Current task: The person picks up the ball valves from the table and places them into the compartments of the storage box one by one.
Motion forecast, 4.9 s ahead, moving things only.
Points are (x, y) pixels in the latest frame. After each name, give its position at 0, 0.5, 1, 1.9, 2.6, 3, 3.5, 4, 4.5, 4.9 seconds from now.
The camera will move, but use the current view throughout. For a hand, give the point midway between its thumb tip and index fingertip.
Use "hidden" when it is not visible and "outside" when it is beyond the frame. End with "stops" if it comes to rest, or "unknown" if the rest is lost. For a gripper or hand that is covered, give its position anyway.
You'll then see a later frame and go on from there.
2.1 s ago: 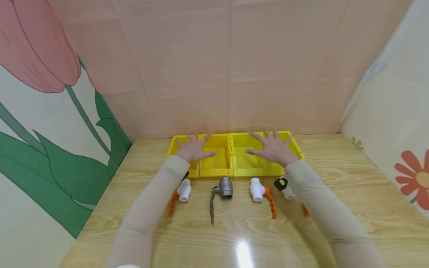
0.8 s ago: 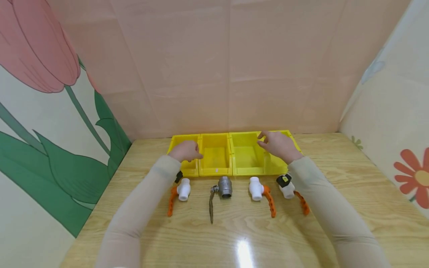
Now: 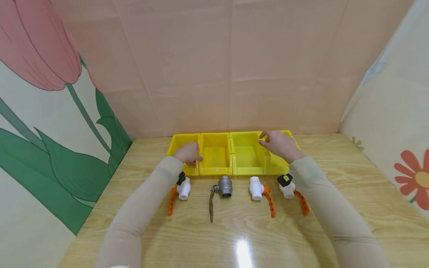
white ball valve with orange handle: (291, 191) (291, 191) (291, 191) (291, 191) (291, 191) (289, 191) (288, 191) (288, 190) (289, 178) (287, 158)
right hand: (268, 141) (269, 140) (280, 147) (292, 180) (288, 186) (286, 188) (285, 188) (286, 186) (289, 174) (287, 155)

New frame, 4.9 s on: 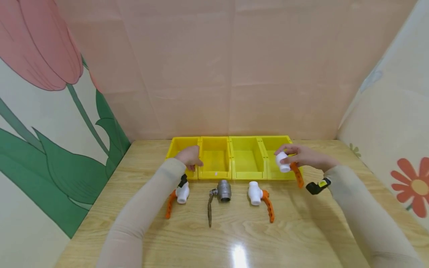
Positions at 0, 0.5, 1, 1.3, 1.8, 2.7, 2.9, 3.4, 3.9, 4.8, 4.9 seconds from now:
white ball valve with orange handle: (286, 163) (280, 150) (277, 148) (276, 147) (274, 150) (273, 153) stops
right hand: (286, 160) (281, 145) (278, 142) (278, 141) (275, 144) (273, 149) stops

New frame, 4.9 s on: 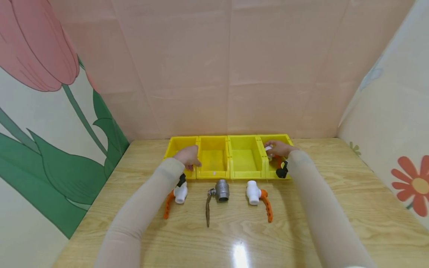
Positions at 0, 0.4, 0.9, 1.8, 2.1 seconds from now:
right hand: (272, 151) (273, 151) (273, 150) (273, 133) (270, 136)

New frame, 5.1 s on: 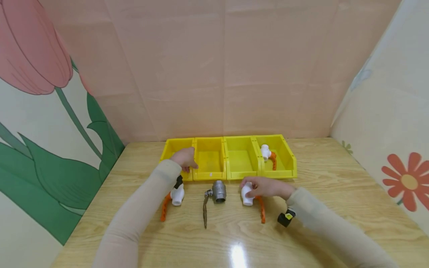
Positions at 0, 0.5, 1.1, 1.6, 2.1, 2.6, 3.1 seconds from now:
white ball valve with orange handle: (249, 195) (250, 195) (250, 195) (250, 190) (248, 167) (243, 156) (242, 144)
right hand: (251, 192) (250, 193) (251, 192) (250, 186) (248, 163) (244, 152) (243, 138)

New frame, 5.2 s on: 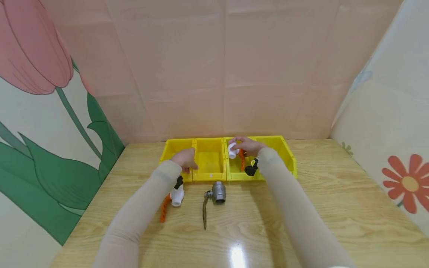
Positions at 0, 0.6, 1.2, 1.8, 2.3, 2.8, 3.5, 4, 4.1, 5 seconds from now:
right hand: (238, 147) (237, 153) (237, 156) (237, 156) (237, 155) (238, 155) (238, 155) (238, 150) (240, 147) (274, 147)

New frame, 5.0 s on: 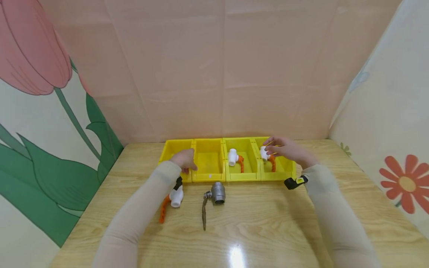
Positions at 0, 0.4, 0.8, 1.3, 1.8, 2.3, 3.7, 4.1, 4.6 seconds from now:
left hand: (203, 161) (203, 162) (204, 161) (204, 160) (204, 161) (214, 157) (232, 191) (233, 192) (237, 193)
right hand: (273, 148) (270, 160) stops

